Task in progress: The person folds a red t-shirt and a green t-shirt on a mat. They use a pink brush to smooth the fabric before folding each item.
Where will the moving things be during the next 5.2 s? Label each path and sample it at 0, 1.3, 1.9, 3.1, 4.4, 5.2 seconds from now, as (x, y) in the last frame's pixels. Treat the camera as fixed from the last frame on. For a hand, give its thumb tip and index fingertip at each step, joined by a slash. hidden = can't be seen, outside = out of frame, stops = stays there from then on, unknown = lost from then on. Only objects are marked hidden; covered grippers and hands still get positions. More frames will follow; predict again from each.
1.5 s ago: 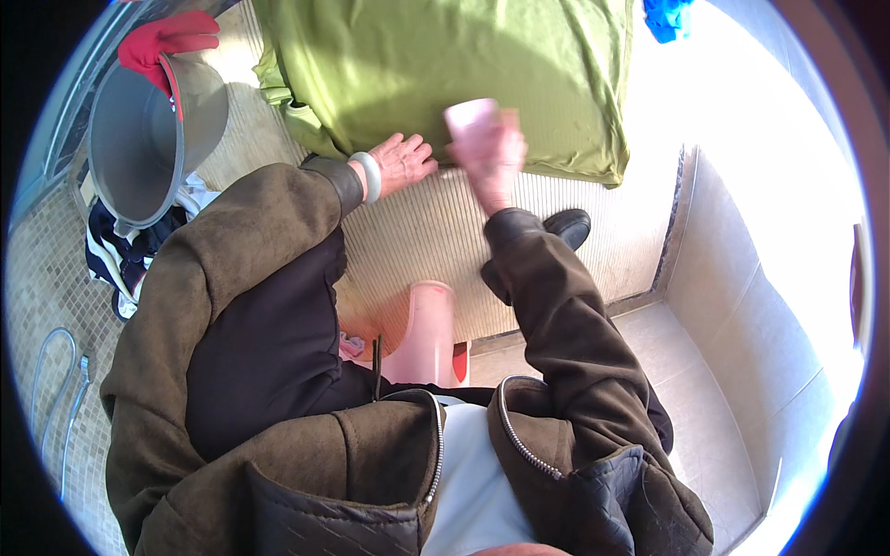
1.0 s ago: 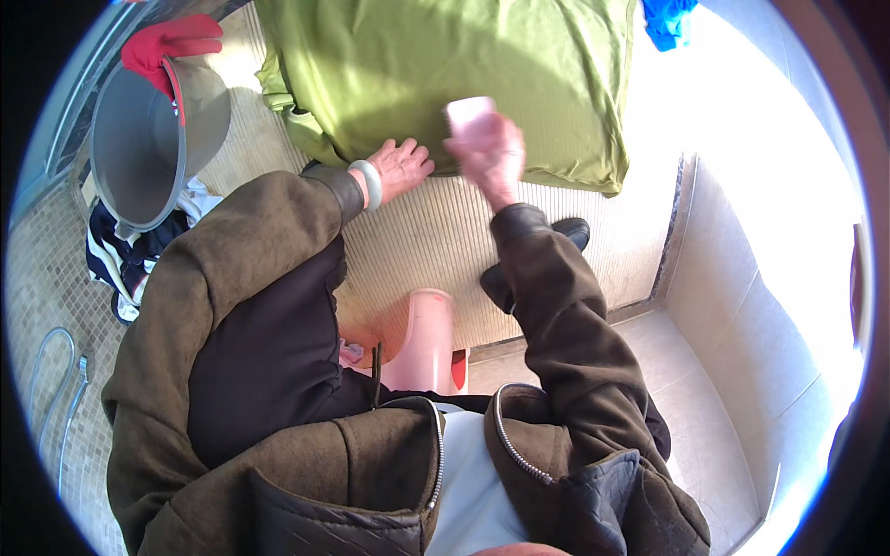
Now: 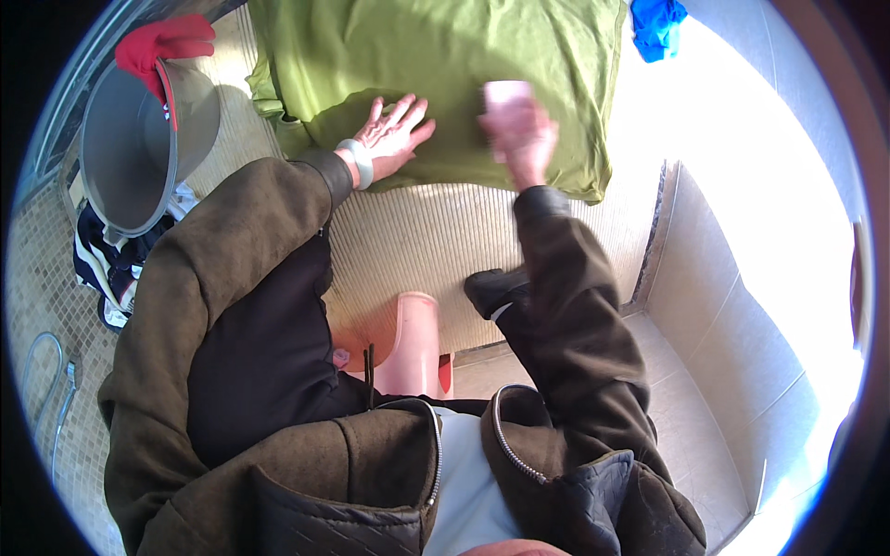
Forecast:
pink brush: (509, 107) (558, 81) (587, 131) (475, 123) (588, 116) (448, 82)
green t-shirt: (438, 81) (437, 74) (441, 78) (425, 80) stops
left hand: (406, 156)/(431, 122) (407, 122)/(450, 100) (418, 179)/(447, 166) (414, 176)/(443, 161) (396, 220)/(432, 218) (408, 134)/(418, 119)
right hand: (477, 125)/(519, 101) (537, 87)/(562, 77) (565, 124)/(609, 124) (466, 148)/(491, 101) (564, 115)/(601, 117) (441, 106)/(467, 69)

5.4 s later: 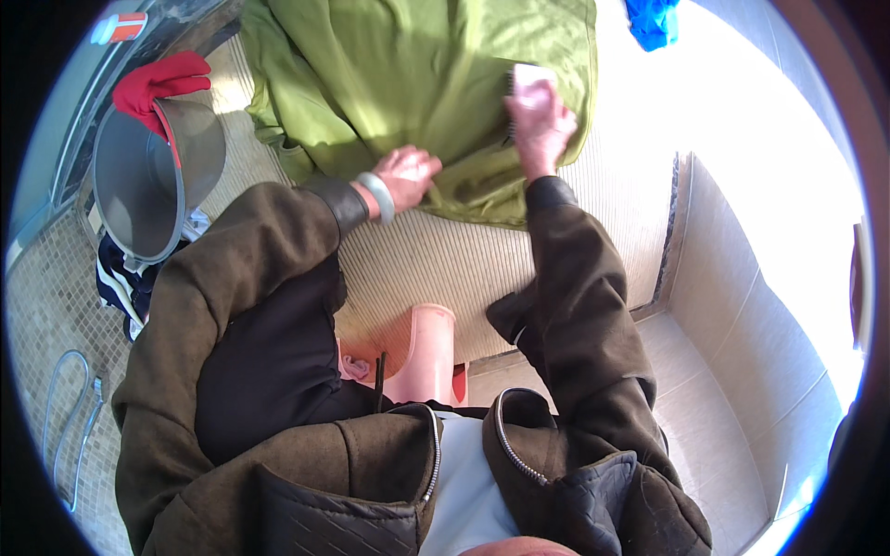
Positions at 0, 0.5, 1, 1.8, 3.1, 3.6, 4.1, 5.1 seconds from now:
pink brush: (531, 90) (535, 85) (514, 73) (563, 123) (467, 49) (485, 64) (494, 71) (494, 91)
green t-shirt: (424, 100) (429, 106) (429, 109) (439, 119) (437, 125) (437, 137) (437, 136) (438, 128)
left hand: (427, 180)/(428, 167) (409, 179)/(439, 142) (408, 179)/(443, 145) (426, 196)/(463, 150) (411, 109)/(428, 57) (401, 139)/(410, 124) (407, 133)/(427, 114) (423, 169)/(448, 148)
right hand: (505, 100)/(550, 82) (514, 98)/(525, 80) (498, 90)/(509, 68) (532, 129)/(562, 113) (461, 69)/(464, 39) (485, 85)/(486, 56) (490, 90)/(492, 62) (479, 115)/(498, 78)

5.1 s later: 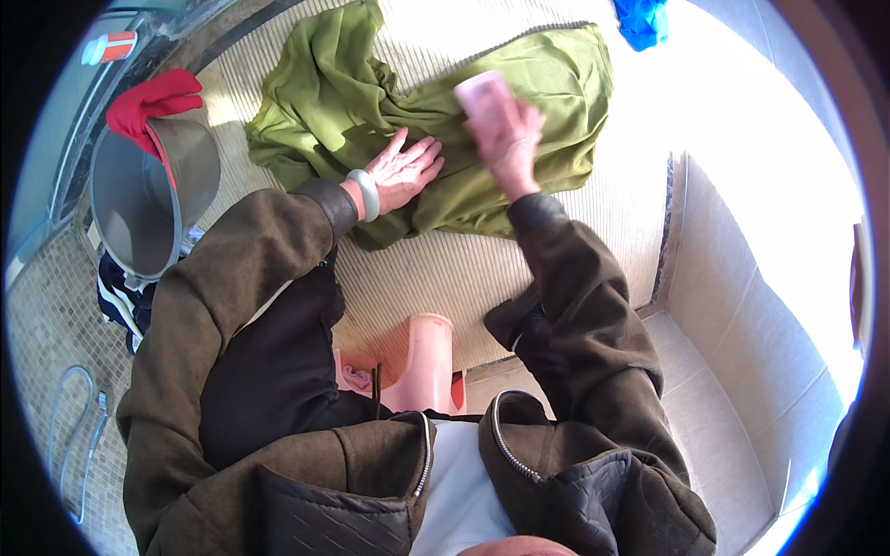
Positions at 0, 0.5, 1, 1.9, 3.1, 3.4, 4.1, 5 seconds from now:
pink brush: (487, 100) (517, 85) (497, 80) (537, 88) (475, 84) (483, 87) (503, 76) (535, 103)
green t-shirt: (431, 139) (446, 119) (447, 119) (460, 122) (474, 144) (468, 145) (469, 145) (483, 153)
left hand: (417, 180)/(442, 159) (415, 185)/(439, 159) (410, 155)/(414, 105) (419, 183)/(416, 147) (400, 178)/(418, 151) (395, 181)/(421, 154) (410, 204)/(429, 171) (384, 216)/(402, 199)
right hand: (472, 124)/(490, 87) (499, 99)/(516, 81) (473, 100)/(490, 74) (514, 106)/(526, 83) (456, 118)/(473, 87) (470, 112)/(480, 83) (482, 100)/(501, 74) (514, 118)/(538, 99)

